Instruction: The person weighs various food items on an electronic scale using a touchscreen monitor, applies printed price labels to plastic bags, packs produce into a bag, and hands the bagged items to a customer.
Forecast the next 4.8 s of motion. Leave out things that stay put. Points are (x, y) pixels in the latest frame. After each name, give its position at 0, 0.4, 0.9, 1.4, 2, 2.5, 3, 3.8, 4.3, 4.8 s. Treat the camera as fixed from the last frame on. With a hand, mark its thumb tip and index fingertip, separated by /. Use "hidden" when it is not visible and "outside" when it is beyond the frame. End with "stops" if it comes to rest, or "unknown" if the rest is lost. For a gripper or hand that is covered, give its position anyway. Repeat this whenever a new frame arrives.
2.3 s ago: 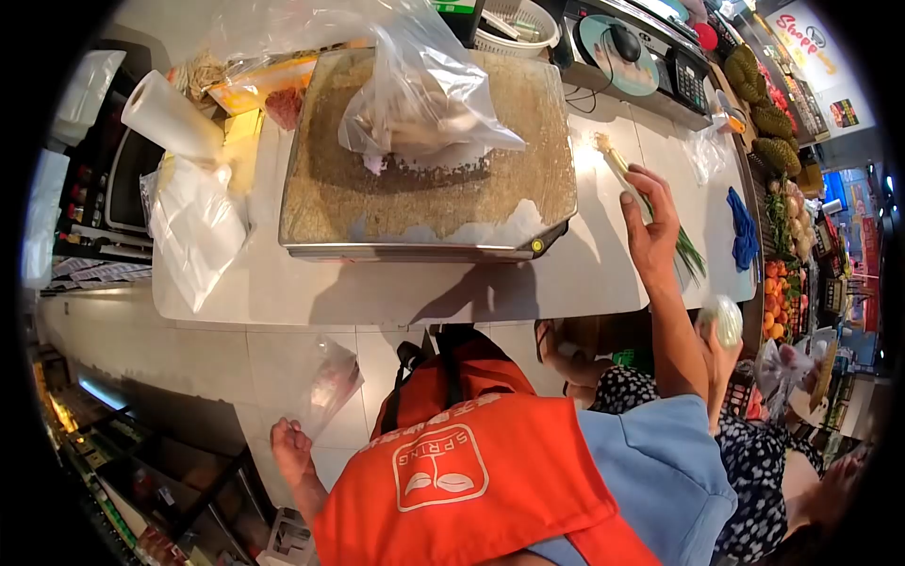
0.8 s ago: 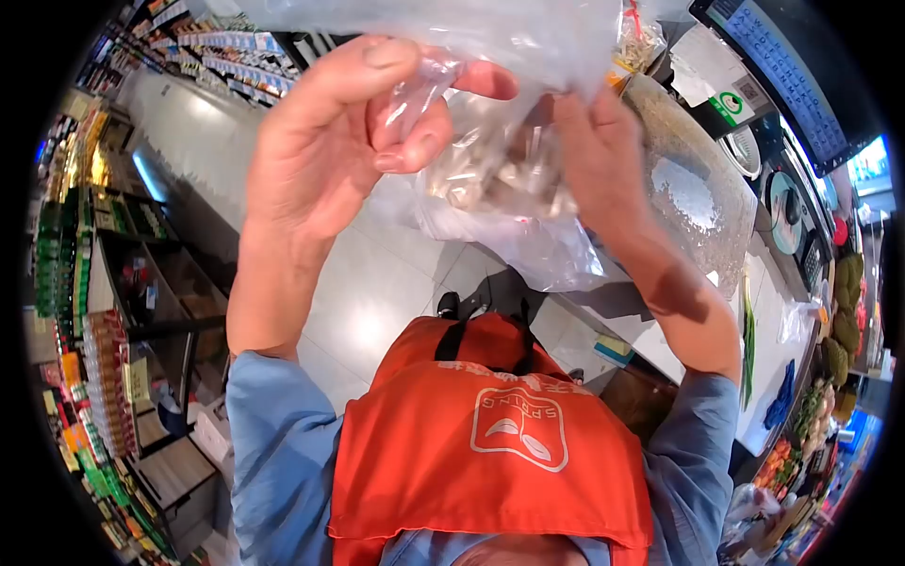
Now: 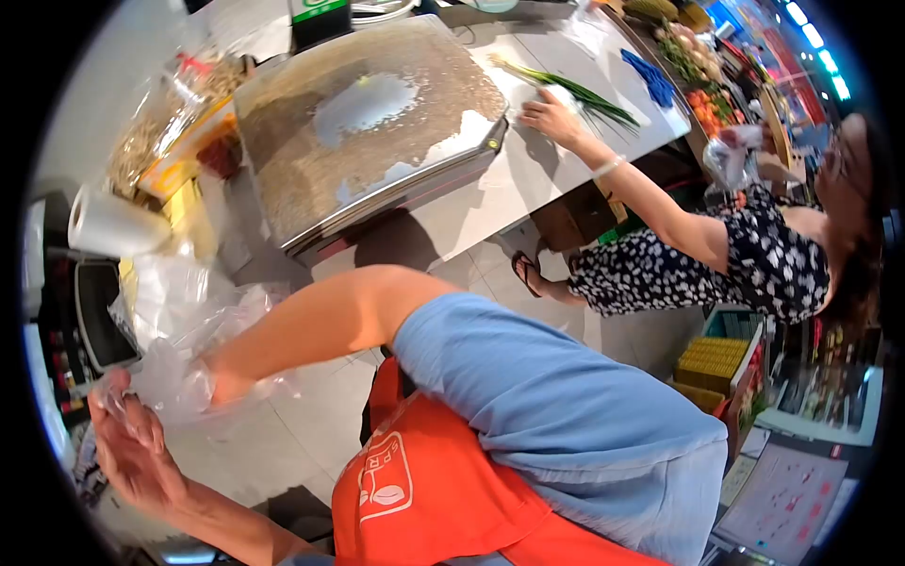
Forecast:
clear plastic carrier bag with pink contents: (198, 361) (199, 334) (229, 343) (221, 310) (233, 261) (234, 277) (224, 302) (225, 306) (222, 305) (206, 305)
small clear bag of mushrooms: (191, 379) (188, 365) (225, 343) hidden hidden hidden hidden hidden hidden hidden
bunch of green onions: (566, 89) (566, 89) (566, 89) (566, 89) (539, 72) (507, 7) (358, 60) (394, 83) stops
white barcode price label: hidden hidden hidden hidden hidden hidden hidden hidden (484, 142) (450, 199)
left hand: (109, 429)/(104, 388) (102, 359)/(103, 347) (76, 363)/(85, 329) (79, 294)/(87, 273) (150, 273)/(145, 274) (139, 280)/(138, 278) (112, 382)/(110, 355) (112, 377)/(116, 357) (120, 383)/(122, 362) (175, 364)/(143, 354)
right hand: (211, 405)/(201, 392) (230, 392)/(226, 389) (385, 316)/(379, 312) outside (533, 69)/(536, 65) (512, 3)/outside (377, 56)/(365, 47) (511, 141)/(514, 133) (490, 146)/(492, 143) (458, 203)/(455, 198)

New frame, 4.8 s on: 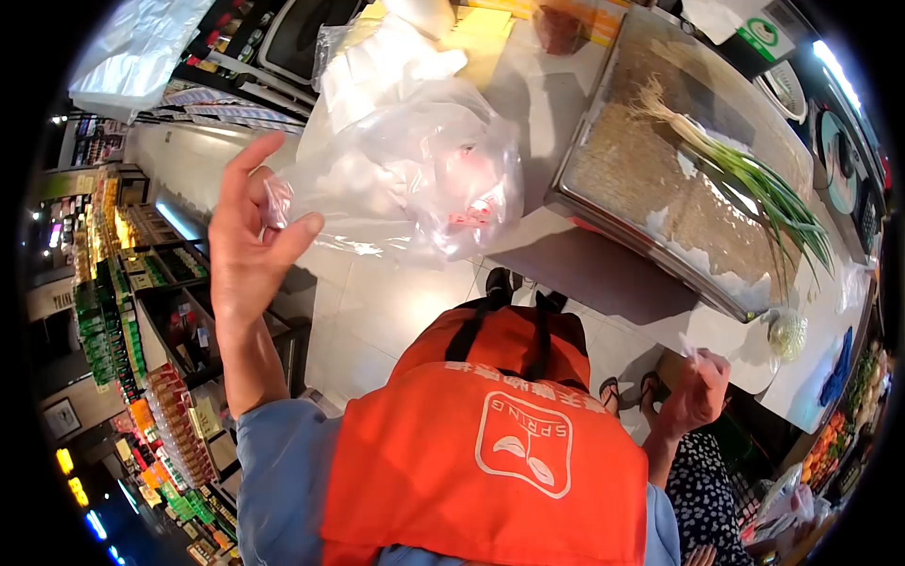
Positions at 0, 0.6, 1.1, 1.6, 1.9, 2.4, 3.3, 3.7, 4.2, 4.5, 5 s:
clear plastic carrier bag with pink contents: (417, 177) (377, 193) (382, 190) (377, 192) (366, 192) (367, 187) (381, 173) (401, 166) (431, 143) (420, 153) (495, 166)
white barcode price label: (689, 350) (463, 138) (416, 234) (376, 121) (346, 128) (355, 144) (385, 105) hidden hidden hidden hidden
left hand: (315, 200)/(286, 146) (266, 204)/(277, 219) (341, 235)/(352, 197) (350, 236)/(358, 204) (346, 240)/(353, 211) (341, 244)/(346, 219) (260, 132)/(282, 130) (230, 35)/(255, 14) outside (408, 53)/(407, 46) (464, 74)/(458, 84)
right hand: (687, 360)/(692, 356) (480, 133)/(467, 136) (433, 218)/(428, 232) (389, 111)/(391, 123) (351, 118)/(360, 131) (357, 140)/(378, 139) (415, 217)/(428, 218) (614, 275)/(622, 260) (848, 287)/(846, 289) (868, 260)/(861, 267) (859, 245)/(873, 236)

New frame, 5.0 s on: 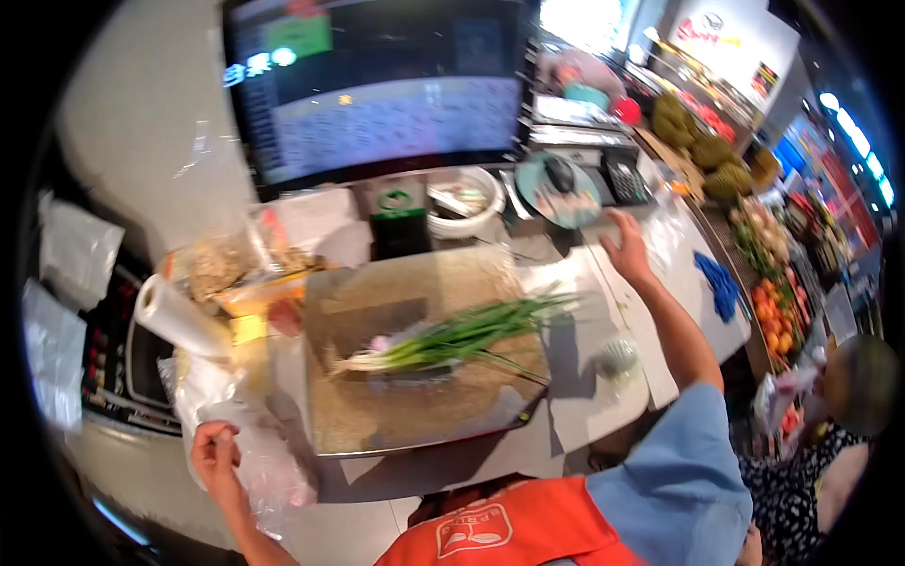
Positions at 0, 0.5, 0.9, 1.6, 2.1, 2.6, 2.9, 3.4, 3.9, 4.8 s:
clear plastic carrier bag with pink contents: (266, 467) (276, 451) (267, 454) (255, 457) stops
left hand: (225, 431)/(228, 433) (230, 433)/(232, 438) (240, 436)/(242, 441) (240, 439)/(241, 443) (244, 443)/(245, 447) (246, 442)/(248, 447) (248, 443)/(250, 446) stops
right hand: (604, 237)/(611, 212) (558, 192)/(571, 162) (551, 187)/(560, 158) (553, 185)/(557, 159) unknown

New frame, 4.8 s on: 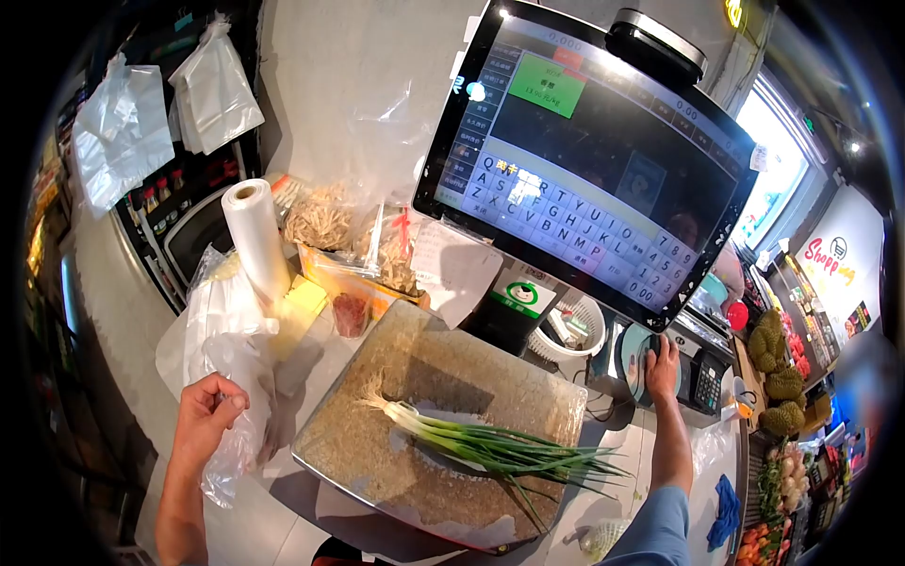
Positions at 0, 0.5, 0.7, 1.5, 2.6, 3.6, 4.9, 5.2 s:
clear plastic carrier bag with pink contents: (238, 413) (239, 412) (241, 413) (243, 408) (221, 387) (227, 373) (222, 379) (207, 372)
white barcode price label: hidden hidden hidden hidden hidden hidden (256, 333) (238, 335)
white barcode price label: hidden hidden hidden hidden hidden (512, 546) (250, 411) (260, 414)
black computer mouse: (656, 348) (656, 348) (656, 347) (654, 347) (503, 414) hidden hidden hidden
left hand: (243, 400)/(241, 404) (245, 400)/(243, 404) (246, 400)/(244, 403) (235, 391)/(233, 394) (159, 260)/(175, 268) (191, 306)/(192, 314) (155, 321)/(167, 305) (139, 319)/(155, 295)
right hand: (653, 353)/(665, 335) (653, 354)/(665, 336) (652, 354)/(665, 335) (653, 351)/(669, 334) (221, 466)/(220, 458) (514, 552)/(522, 550) (255, 419)/(254, 427) (257, 421)/(267, 428)

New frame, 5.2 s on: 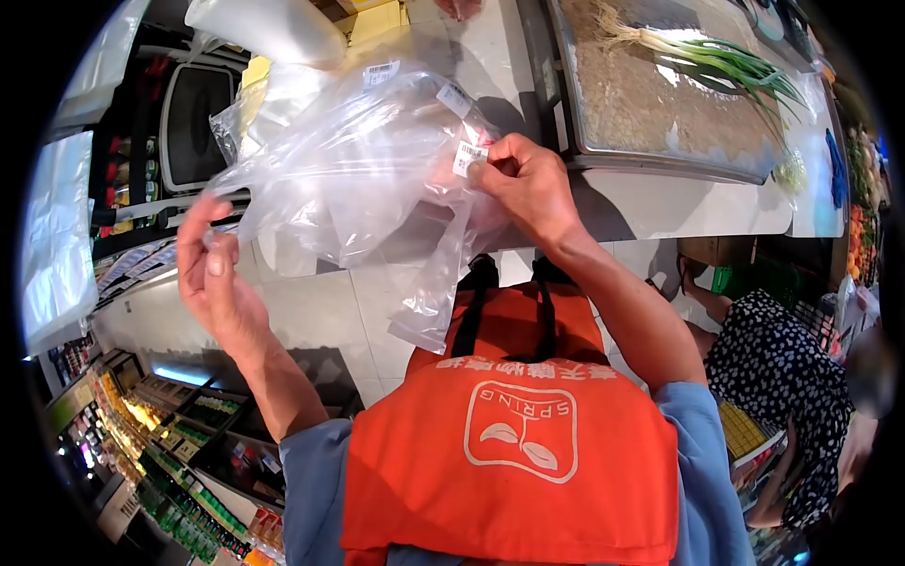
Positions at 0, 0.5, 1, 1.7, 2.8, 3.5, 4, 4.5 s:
clear plastic carrier bag with pink contents: (375, 170) (376, 181) (368, 177) (379, 168) (416, 174) (417, 136) (411, 142) (411, 162)
bunch of green onions: (704, 55) (704, 55) (704, 55) (709, 57) outside (376, 118) (345, 112) (350, 107)
white barcode price label: (380, 72) (365, 96) (375, 89) hidden hidden hidden hidden hidden
white barcode price label: (470, 160) (471, 168) (479, 165) (515, 141) hidden hidden hidden hidden
left hand: (217, 248)/(205, 197) (152, 265)/(153, 204) (166, 273)/(162, 223) (191, 158)/(219, 156) (186, 60)/(221, 50) (187, 33)/(246, 10) (181, 27)/(218, 40) outside/(248, 2)
right hand: (477, 170)/(488, 169) (473, 178)/(491, 181) (483, 191)/(516, 166) (725, 82)/(712, 33) (375, 140)/(375, 144) (431, 219)/(430, 213) (414, 175)/(397, 188) (335, 164)/(356, 68)

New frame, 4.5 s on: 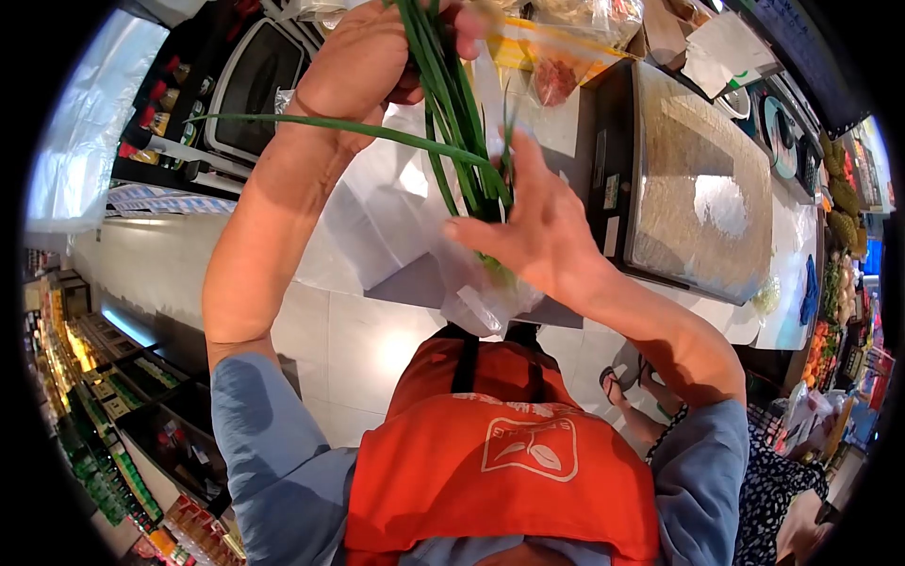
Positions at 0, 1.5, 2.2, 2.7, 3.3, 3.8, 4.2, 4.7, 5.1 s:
clear plastic carrier bag with pink contents: (484, 226) (500, 178) (470, 146) (476, 182) (466, 172) stops
bunch of green onions: (467, 163) (486, 158) (482, 155) (493, 153) (499, 140) stops
green fruit in white foam net: (766, 296) (766, 296) (766, 296) (774, 296) (783, 297) (812, 272) (751, 200) stops
left hand: outside/(473, 29) (451, 7)/(475, 11) (175, 6)/outside (336, 54)/(335, 48) (300, 92)/(248, 74) (258, 210)/(198, 190) (364, 278)/(314, 252) (396, 284)/(358, 260) (404, 293)/(371, 278)
right hand: (460, 217)/(502, 138) (494, 230)/(493, 183) (661, 253)/(673, 245) (781, 283)/(812, 262) (800, 306)/(788, 285) (839, 301)/(821, 252) (769, 243)/(783, 182) (762, 250)/(787, 174) (794, 261)/(813, 194)

